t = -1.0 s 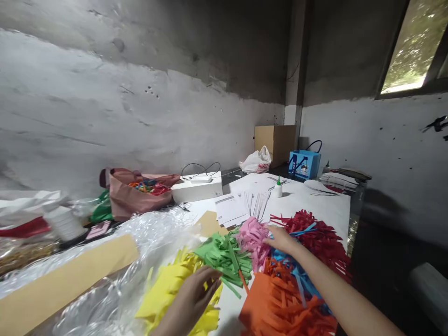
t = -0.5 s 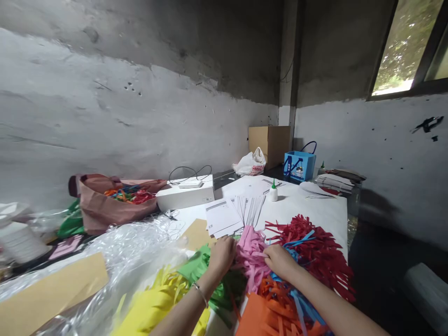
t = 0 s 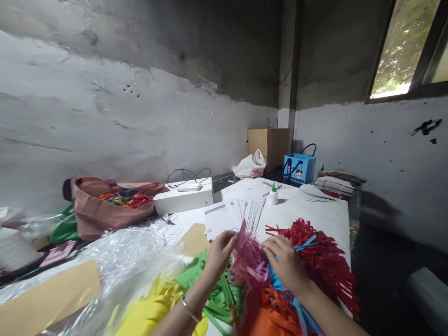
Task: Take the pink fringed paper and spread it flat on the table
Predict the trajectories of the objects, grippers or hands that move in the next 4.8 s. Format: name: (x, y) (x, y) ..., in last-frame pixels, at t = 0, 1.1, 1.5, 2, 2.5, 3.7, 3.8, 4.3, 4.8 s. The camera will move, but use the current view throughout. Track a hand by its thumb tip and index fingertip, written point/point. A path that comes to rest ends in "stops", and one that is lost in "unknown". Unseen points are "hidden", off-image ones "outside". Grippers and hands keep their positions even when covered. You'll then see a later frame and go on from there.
stack of pink fringed paper: (249, 259) (235, 273) (236, 276) (236, 312) (232, 334) (235, 335) (235, 335) outside outside
left hand: (239, 235)/(239, 236) (217, 247)/(221, 246) (226, 262)/(236, 261) (228, 288)/(232, 279) (223, 290)/(231, 289) (228, 307)/(234, 294) (230, 308)/(235, 297) (227, 306)/(230, 311) (226, 310)/(235, 294)
right hand: (264, 250)/(258, 247) (278, 251)/(273, 244) (235, 282)/(230, 266) (232, 283)/(229, 293) (231, 282)/(231, 295) (239, 298)/(230, 311) (239, 299)/(232, 314) (239, 292)/(233, 300) (242, 296)/(233, 307)

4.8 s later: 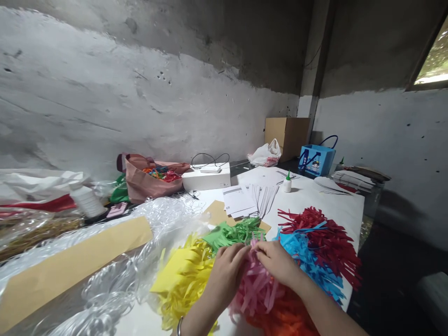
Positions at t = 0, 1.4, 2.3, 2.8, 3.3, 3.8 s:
stack of pink fringed paper: (255, 282) (238, 240) (240, 246) stops
pink fringed paper sheet: hidden (351, 245) outside outside outside outside
left hand: (245, 260)/(252, 251) (232, 212)/(228, 205) outside unknown
right hand: (257, 253)/(250, 260) (369, 234)/(364, 232) outside outside outside outside

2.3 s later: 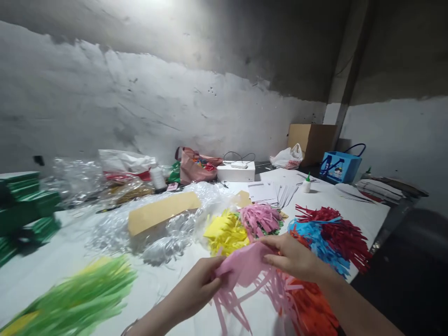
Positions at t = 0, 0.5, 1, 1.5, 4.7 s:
pink fringed paper sheet: (246, 265) (210, 319) (218, 319) outside outside
left hand: (227, 284)/(225, 287) outside outside outside outside
right hand: (263, 261)/(252, 252) (228, 293)/(215, 294) (242, 291)/(230, 292) outside/(218, 331) unknown

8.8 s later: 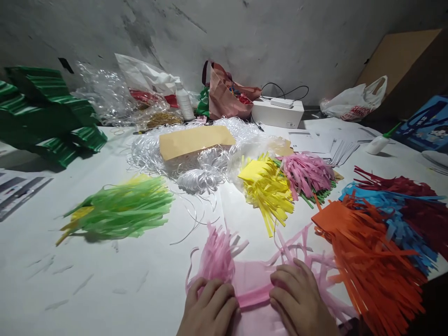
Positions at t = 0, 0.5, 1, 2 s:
pink fringed paper sheet: (253, 293) (255, 291) (247, 288) (253, 282)
left hand: (233, 304)/(239, 308) (232, 295)/(240, 300) (236, 289)/(242, 301) (244, 280)/(245, 296)
right hand: (280, 292)/(271, 299) (274, 283)/(268, 292) (259, 291)/(255, 302) (262, 284)/(258, 295)

